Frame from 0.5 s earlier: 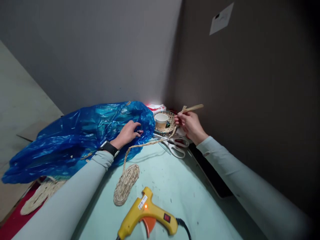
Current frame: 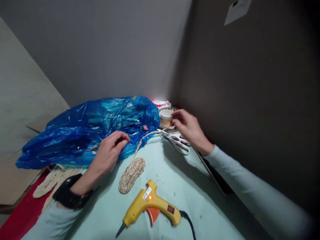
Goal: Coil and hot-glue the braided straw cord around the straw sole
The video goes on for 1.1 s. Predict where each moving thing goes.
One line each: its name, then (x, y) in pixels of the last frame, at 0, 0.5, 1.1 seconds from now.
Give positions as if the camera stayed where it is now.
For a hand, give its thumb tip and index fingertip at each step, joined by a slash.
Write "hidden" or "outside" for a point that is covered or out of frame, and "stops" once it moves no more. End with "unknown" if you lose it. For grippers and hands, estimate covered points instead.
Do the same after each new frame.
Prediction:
oval coiled straw sole: (132, 175) (130, 176) (124, 180)
left hand: (130, 139)/(131, 140) (116, 167)/(117, 171) (124, 183)/(122, 173)
right hand: (167, 122)/(167, 117) (137, 161)/(137, 156) (137, 173)/(143, 171)

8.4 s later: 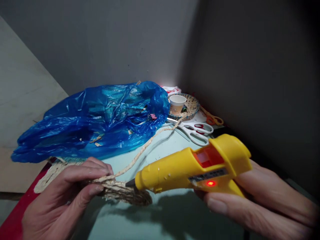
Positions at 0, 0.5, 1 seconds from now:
right hand: (213, 212)/(194, 187) (212, 202)/(183, 182) (211, 200)/(178, 172)

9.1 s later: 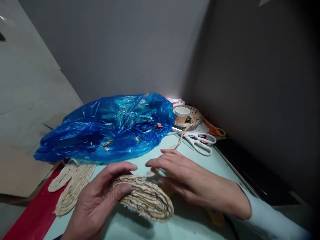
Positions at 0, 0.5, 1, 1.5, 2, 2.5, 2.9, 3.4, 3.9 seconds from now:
oval coiled straw sole: (142, 198) (146, 199) (145, 199) (144, 198) (143, 192) (145, 195) (144, 193) (142, 188) (141, 186)
braided straw cord: (158, 171) (160, 175) (162, 181) (162, 181) (202, 157) stops
left hand: (130, 178)/(132, 170) (132, 179)/(137, 174) (132, 178)/(137, 178) (132, 177)/(137, 177) (131, 177)/(137, 175) (135, 178)/(142, 177) (135, 178)/(140, 177) (129, 176)/(133, 174) (124, 173)/(126, 172)
right hand: (161, 180)/(146, 170) (180, 175)/(170, 180) (177, 179)/(167, 186) (175, 183)/(170, 190) (174, 192)/(163, 193) (162, 193)/(146, 184) (162, 189)/(147, 183) (162, 184)/(149, 185) (164, 180)/(150, 178)

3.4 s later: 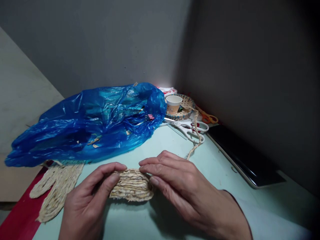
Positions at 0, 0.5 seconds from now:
left hand: (118, 173)/(122, 170) (112, 171)/(115, 169)
right hand: (151, 180)/(136, 181) (153, 175)/(137, 174)

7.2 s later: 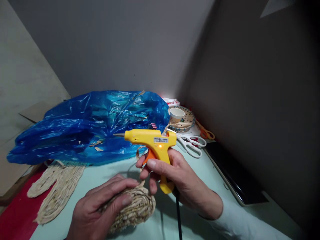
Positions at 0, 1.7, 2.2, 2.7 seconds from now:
oval coiled straw sole: (129, 209) (126, 197) stops
yellow hot glue gun: (156, 144) hidden hidden (194, 169)
left hand: (129, 193)/(135, 186) (121, 186)/(129, 178) (120, 186)/(129, 179) (117, 185)/(126, 178)

